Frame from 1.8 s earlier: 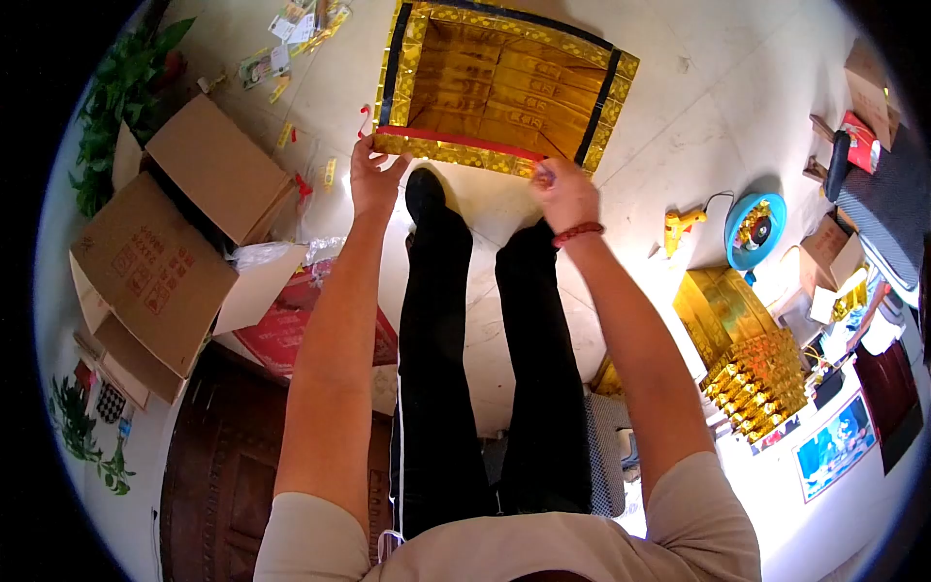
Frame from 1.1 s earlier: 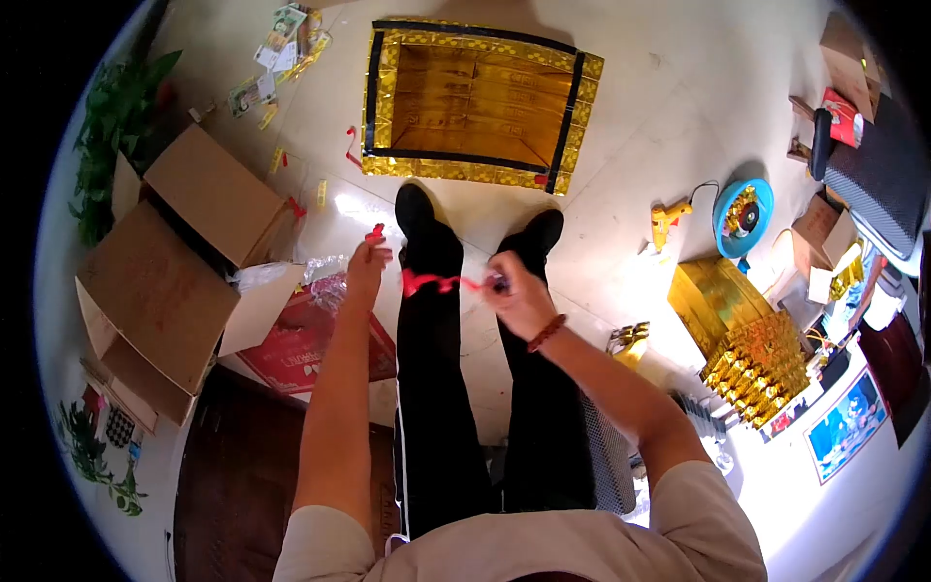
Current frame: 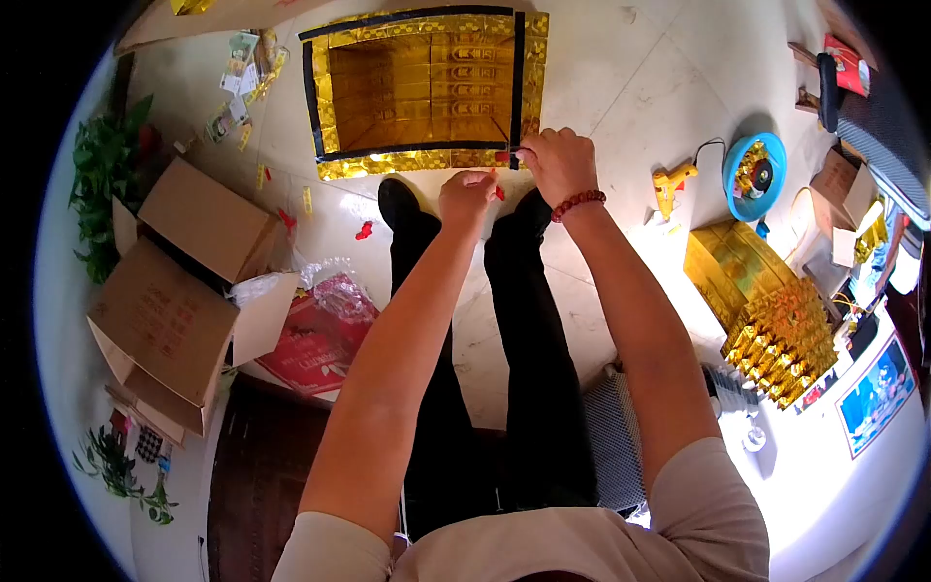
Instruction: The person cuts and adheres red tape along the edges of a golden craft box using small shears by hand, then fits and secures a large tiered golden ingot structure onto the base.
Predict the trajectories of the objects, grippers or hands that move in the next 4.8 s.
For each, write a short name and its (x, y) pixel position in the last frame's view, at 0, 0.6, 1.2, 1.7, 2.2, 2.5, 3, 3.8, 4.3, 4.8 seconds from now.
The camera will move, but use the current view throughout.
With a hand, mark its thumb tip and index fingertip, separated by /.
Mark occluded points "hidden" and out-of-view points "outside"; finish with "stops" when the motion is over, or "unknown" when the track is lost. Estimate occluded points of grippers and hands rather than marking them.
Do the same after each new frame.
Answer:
small metal shears: (521, 154) (516, 149) (514, 149) (515, 151) (516, 153) (517, 150) (516, 149) (527, 174) (529, 183) (542, 191)
left hand: (494, 175)/(491, 177) (509, 157)/(504, 166) (504, 158)/(497, 165) (503, 157)/(493, 168) (501, 160)/(495, 170) (505, 156)/(502, 167) (500, 159)/(502, 164) (488, 168)/(484, 166) (496, 169)/(498, 161) (500, 170)/(504, 164)
right hand: (524, 153)/(532, 150) (523, 148)/(525, 146) (525, 147)/(528, 147) (526, 149)/(524, 145) (523, 148)/(523, 148) (527, 149)/(532, 147) (526, 149)/(532, 147) (522, 177)/(529, 175) (523, 185)/(526, 187) (538, 196)/(539, 196)

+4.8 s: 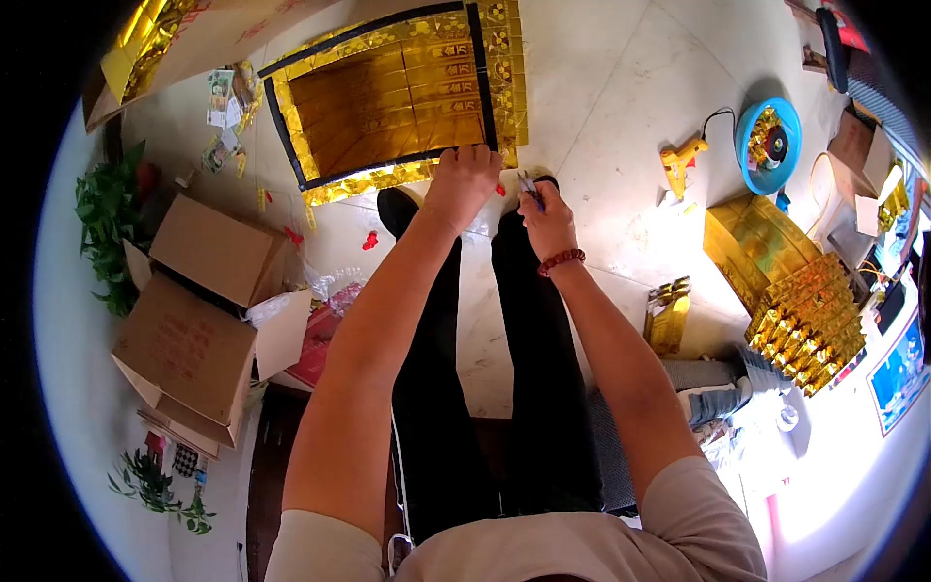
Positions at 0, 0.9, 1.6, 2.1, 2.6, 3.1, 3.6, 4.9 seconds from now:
golden foil craft box with black-taped rim: (388, 102) (392, 98) (416, 113) (428, 145) (609, 333) outside outside (640, 569)
small metal shears: (531, 189) (545, 185) (578, 136) (597, 170) (770, 363) (778, 556) outside (597, 572)
left hand: (481, 174)/(483, 167) (371, 154)/(350, 141) (281, 163)/(317, 154) (273, 181)/(304, 179) (237, 538)/(277, 385) unknown
right hand: (526, 195)/(529, 194) (532, 187)/(539, 179) (569, 126)/(562, 131) (586, 168)/(582, 179) (764, 383)/(742, 364) (771, 575)/(774, 552) outside (600, 571)/(602, 566)

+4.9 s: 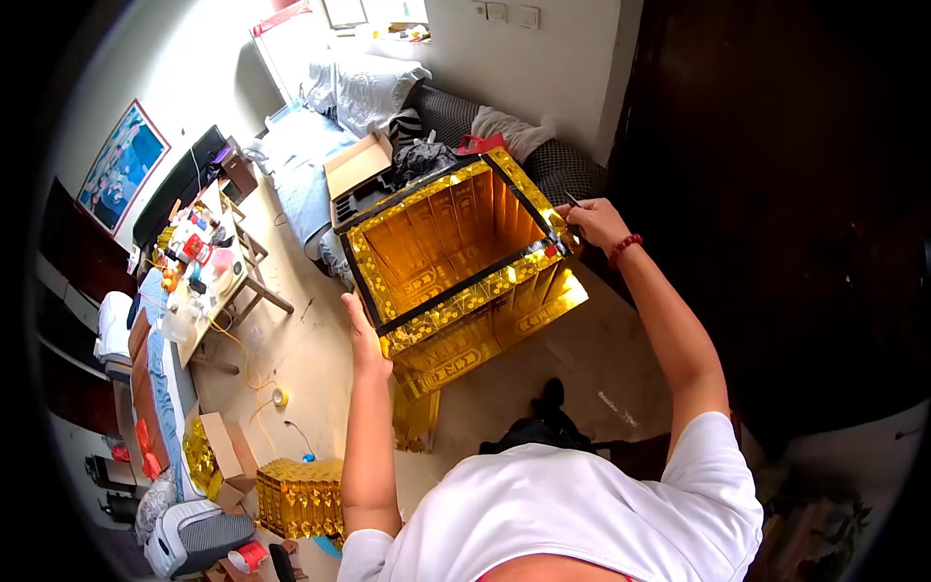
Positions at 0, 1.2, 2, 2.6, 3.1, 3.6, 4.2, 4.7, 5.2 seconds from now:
golden foil craft box with black-taped rim: (455, 256) (479, 225) (486, 214) stops
small metal shears: (576, 202) (575, 193) (589, 221) (586, 234) stops
left hand: (343, 295)/(368, 279) (501, 218)/(495, 201) (558, 227)/(550, 210) (561, 224)/(552, 212) (557, 226)/(548, 217) stops
right hand: (567, 214)/(559, 217) (567, 198)/(556, 195) (588, 222)/(590, 214) (584, 237)/(588, 215) (582, 239)/(590, 225) (581, 238)/(588, 224) stops

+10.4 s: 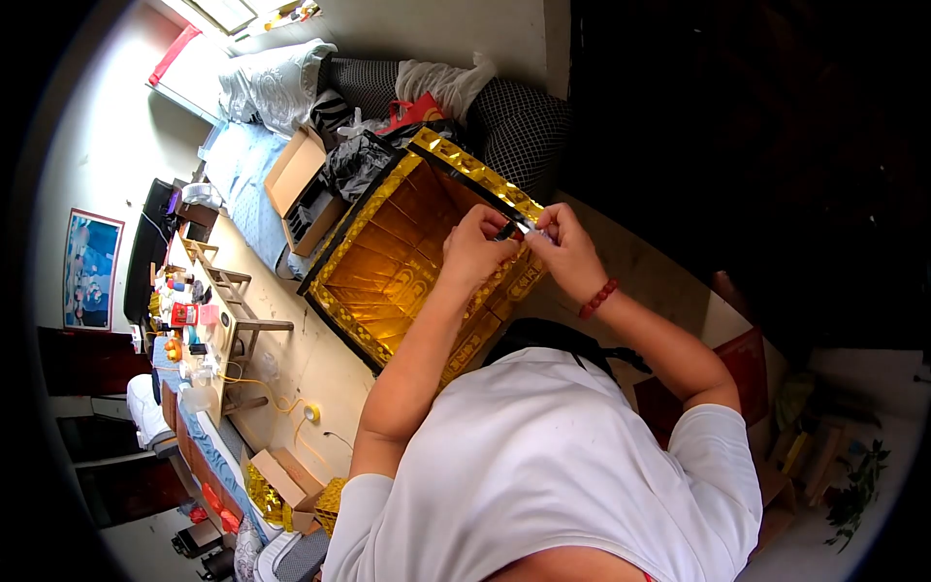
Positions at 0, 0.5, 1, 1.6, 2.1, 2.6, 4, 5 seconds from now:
golden foil craft box with black-taped rim: (417, 249) (419, 251) (411, 254) (402, 264) stops
small metal shears: (531, 231) (550, 231) (523, 242) (524, 240) (513, 245) (507, 246) (514, 241) (515, 245)
left hand: (515, 242)/(499, 226) (511, 253)/(495, 225) (505, 255)/(493, 224) (501, 257)/(480, 231) stops
right hand: (529, 240)/(540, 223) (540, 235)/(544, 218) (525, 248)/(523, 230) (525, 244)/(521, 228) (518, 245)/(513, 234) (509, 252)/(518, 237) (514, 247)/(516, 231) (516, 242)/(517, 232)

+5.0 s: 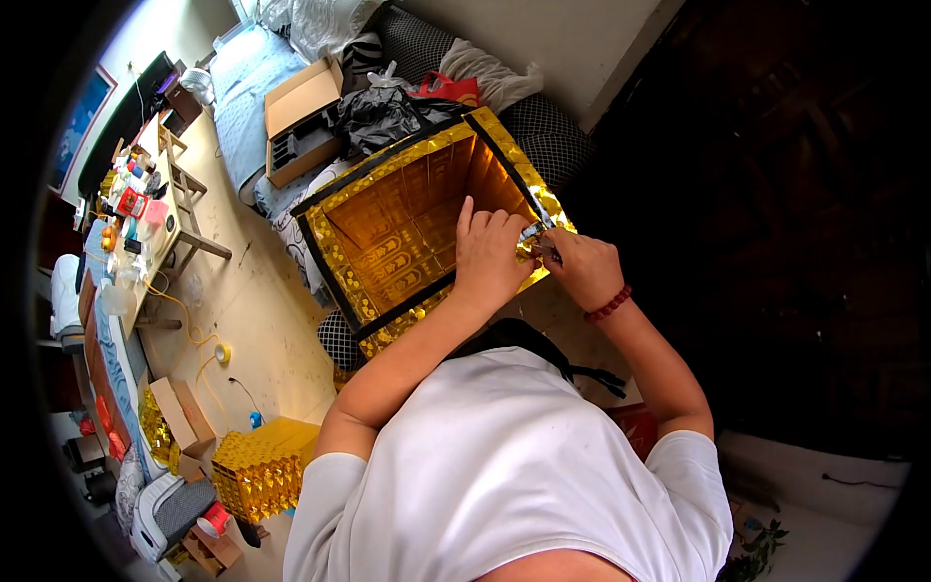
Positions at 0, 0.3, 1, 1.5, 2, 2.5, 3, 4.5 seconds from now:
small metal shears: (547, 252) (548, 246) (559, 235) (553, 247) (550, 240) (568, 237) (557, 249) (558, 245)

